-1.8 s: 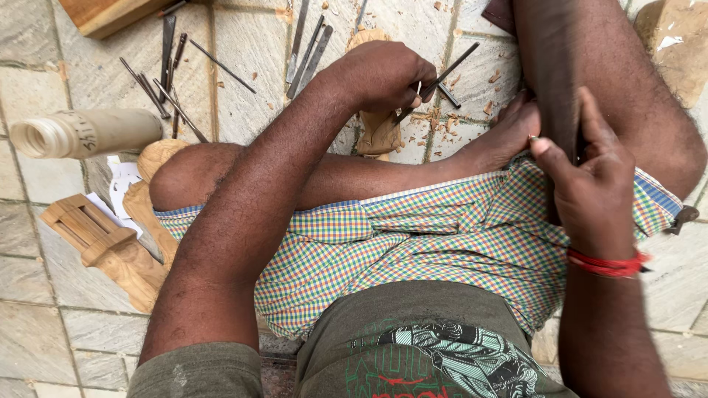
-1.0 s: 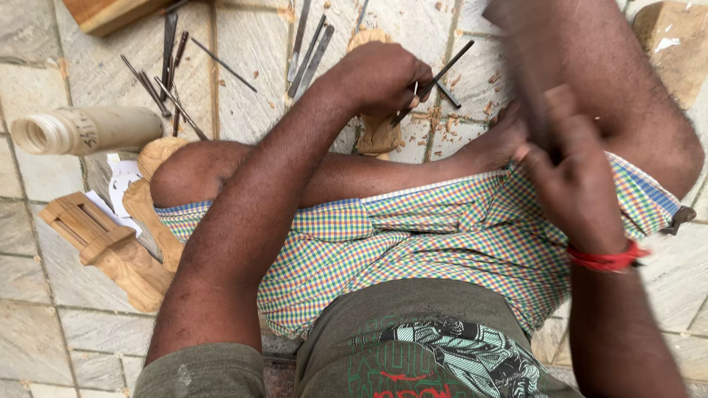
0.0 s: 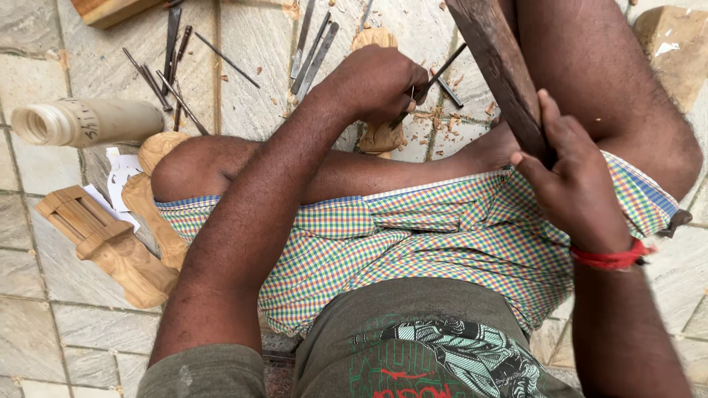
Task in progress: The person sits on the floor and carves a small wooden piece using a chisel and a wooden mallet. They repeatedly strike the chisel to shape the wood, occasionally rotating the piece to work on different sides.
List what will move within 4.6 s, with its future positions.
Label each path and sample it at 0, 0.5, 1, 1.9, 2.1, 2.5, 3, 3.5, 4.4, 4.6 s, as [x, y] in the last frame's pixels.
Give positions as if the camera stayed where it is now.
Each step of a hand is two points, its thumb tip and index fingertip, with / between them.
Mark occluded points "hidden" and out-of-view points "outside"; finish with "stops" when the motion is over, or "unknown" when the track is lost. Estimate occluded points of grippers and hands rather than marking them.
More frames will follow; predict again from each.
dark wooden mallet: [503, 72] [549, 70] [497, 66] [534, 60] [544, 59] [487, 56] [494, 54] [466, 70] outside outside
thin dark metal chisel: [434, 78] [430, 75] [431, 75] [426, 67] [422, 70] [415, 65] [399, 72] [391, 79] [402, 104] [396, 94]
carved light wooden piece: [379, 115] [379, 115] [379, 115] [379, 115] [379, 115] [379, 115] [379, 115] [379, 115] [456, 110] [499, 94]
left hand: [407, 98]/[411, 91] [404, 92]/[410, 93] [401, 91]/[408, 93] [391, 89]/[400, 90] [392, 90]/[400, 89] [388, 93]/[392, 92] [386, 107]/[382, 97] [384, 112]/[381, 96] [382, 82]/[385, 76] [365, 86]/[360, 56]
right hand: [512, 157]/[542, 86] [537, 131]/[581, 70] [515, 150]/[538, 82] [525, 138]/[554, 61] [534, 119]/[580, 43] [518, 130]/[531, 59] [511, 127]/[545, 50] [507, 148]/[522, 77] [694, 177]/outside [701, 172]/outside

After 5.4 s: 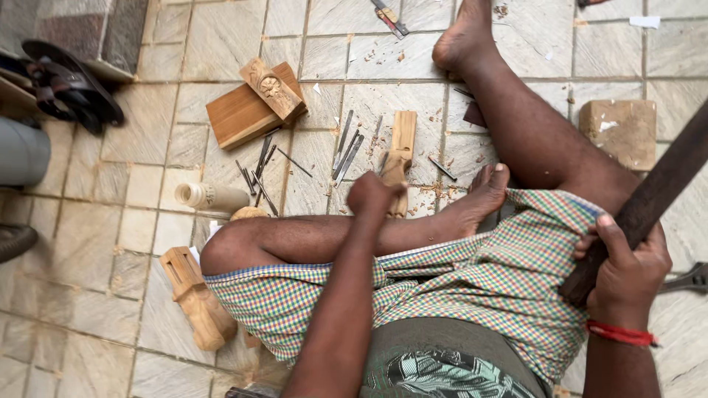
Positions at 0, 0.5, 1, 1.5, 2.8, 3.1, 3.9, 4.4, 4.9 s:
dark wooden mallet: [647, 201] [625, 198] [617, 192] [619, 194] [618, 191] [620, 188] [610, 198] [602, 193] [601, 193]
thin dark metal chisel: [374, 168] [364, 156] [374, 142] [373, 141] [364, 139] [371, 142] [334, 136] [356, 146] [348, 130]
carved light wooden piece: [398, 161] [388, 165] [386, 148] [386, 149] [383, 151] [393, 159] stops
left hand: [405, 190]/[382, 194] [395, 183]/[380, 173] [400, 174]/[373, 157] [400, 172]/[374, 157] [393, 168]/[367, 159] [392, 177]/[375, 166] [340, 145]/[345, 152] [369, 165]/[363, 164] [355, 138]/[365, 140]
right hand: [605, 216]/[614, 218] [582, 220]/[592, 220] [579, 209]/[589, 204] [580, 208]/[590, 204] [576, 209]/[589, 200] [574, 211]/[585, 207] [575, 209]/[589, 199] [571, 202]/[581, 199] [570, 200]/[580, 192]

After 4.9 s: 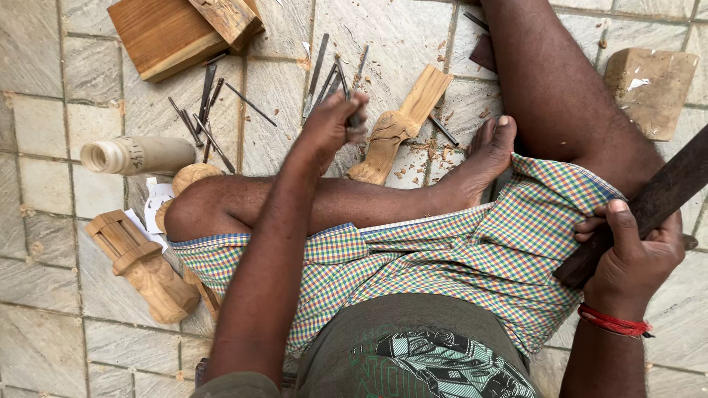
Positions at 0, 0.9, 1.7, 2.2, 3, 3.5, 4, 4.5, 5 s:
dark wooden mallet: [655, 201] [655, 201] [701, 194] [657, 202] [685, 188] [705, 200] [663, 200] [651, 200] [655, 205]
thin dark metal chisel: [345, 88] [399, 49] [385, 70] [376, 83] [393, 105] [407, 161] [391, 137] [374, 109] [351, 100]
carved light wooden piece: [398, 126] [398, 126] [406, 142] [405, 139] [406, 129] [376, 143] [376, 137] [374, 135] [373, 159]
left hand: [355, 100]/[366, 102] [393, 70]/[392, 69] [396, 158]/[367, 148] [390, 98]/[392, 91] [391, 138]/[376, 112] [380, 156]/[394, 149] [358, 102]/[363, 117] [408, 145]/[359, 116] [360, 104]/[369, 119]
right hand: [616, 204]/[627, 195] [611, 200]/[625, 193] [631, 220]/[641, 211] [612, 211]/[627, 204] [621, 217]/[639, 204] [637, 235]/[652, 216] [616, 208]/[629, 203] [611, 212]/[627, 200] [610, 215]/[622, 205]

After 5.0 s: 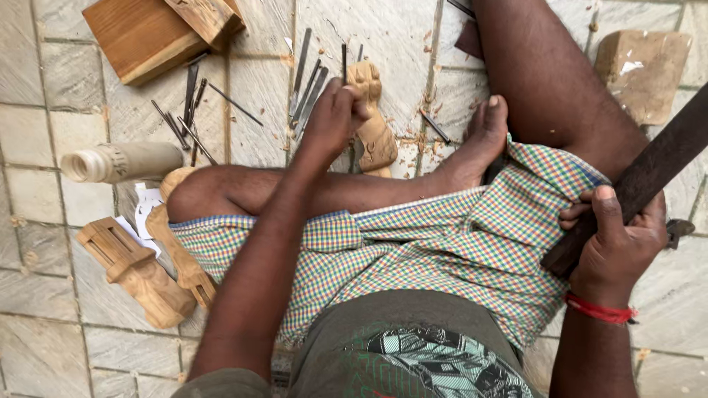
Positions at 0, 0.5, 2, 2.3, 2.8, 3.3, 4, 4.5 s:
dark wooden mallet: [647, 177] [629, 184] [532, 115] [516, 119] [520, 119] [517, 115] [511, 114] [499, 113]
thin dark metal chisel: [344, 75] [402, 84] [423, 100] [422, 102] [421, 103] [425, 114] [420, 112] [416, 110]
left hand: [354, 78]/[363, 95] [401, 109]/[409, 100] [408, 120]/[411, 117] [406, 119]/[414, 116] [407, 122]/[415, 116] [410, 125]/[423, 114] [409, 128]/[411, 126] [407, 128]/[409, 123]
right hand: [603, 188]/[616, 178] [598, 187]/[616, 171] [503, 154]/[560, 98] [490, 163]/[540, 108] [492, 157]/[546, 100] [486, 162]/[535, 104] [488, 150]/[522, 97] [492, 160]/[516, 100]

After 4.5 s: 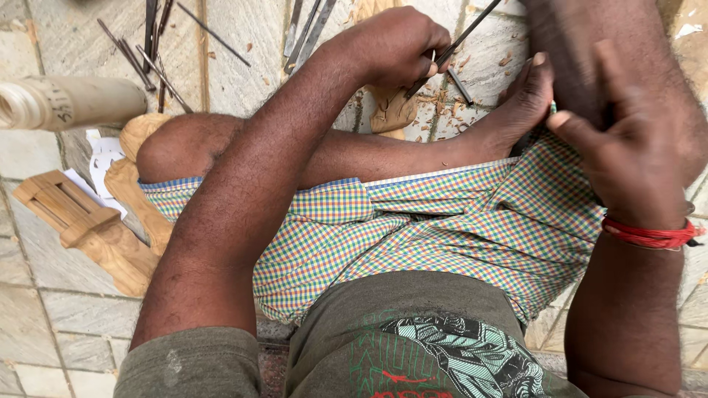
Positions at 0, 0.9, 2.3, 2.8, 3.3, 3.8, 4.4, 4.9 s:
dark wooden mallet: [570, 61] [542, 55] [576, 52] [573, 48] [542, 38] [536, 34] [542, 32] [608, 70]
thin dark metal chisel: [454, 46] [452, 50] [446, 48] [442, 42] [434, 41] [430, 39] [420, 45] [454, 30]
left hand: [439, 69]/[441, 63] [436, 67]/[437, 64] [424, 65]/[430, 58] [422, 65]/[424, 61] [421, 65]/[416, 61] [421, 67]/[411, 65] [412, 73]/[415, 68] [446, 57]/[450, 42]
right hand: [547, 120]/[595, 45] [537, 132]/[585, 54] [561, 101]/[602, 26] [547, 102]/[606, 19] [545, 111]/[586, 21] [550, 105]/[582, 9] [564, 106]/[602, 13] [580, 145]/[640, 69]

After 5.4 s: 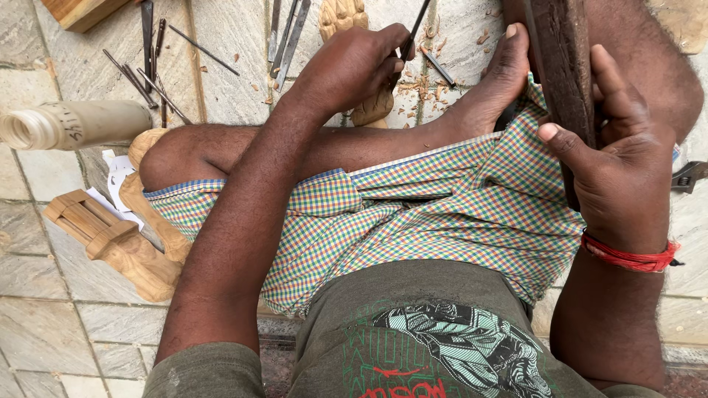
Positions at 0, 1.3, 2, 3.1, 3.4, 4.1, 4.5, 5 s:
dark wooden mallet: [562, 66] [541, 59] [510, 49] [519, 41] [510, 44] [465, 47] [459, 49] [433, 59]
thin dark metal chisel: [409, 44] [416, 55] [412, 57] [394, 56] [391, 57] [383, 64] [379, 66] [373, 87]
left hand: [400, 63]/[404, 47] [398, 66]/[406, 55] [397, 64]/[403, 52] [389, 72]/[382, 63] [387, 77]/[380, 68] [381, 85]/[376, 74] [382, 88]/[376, 80] [378, 92]/[374, 84]
right hand: [545, 128]/[595, 50] [527, 107]/[577, 27] [517, 114]/[546, 32] [525, 93]/[542, 49] [519, 100]/[532, 40] [510, 112]/[518, 29] [495, 114]/[510, 31] [492, 126]/[485, 58]

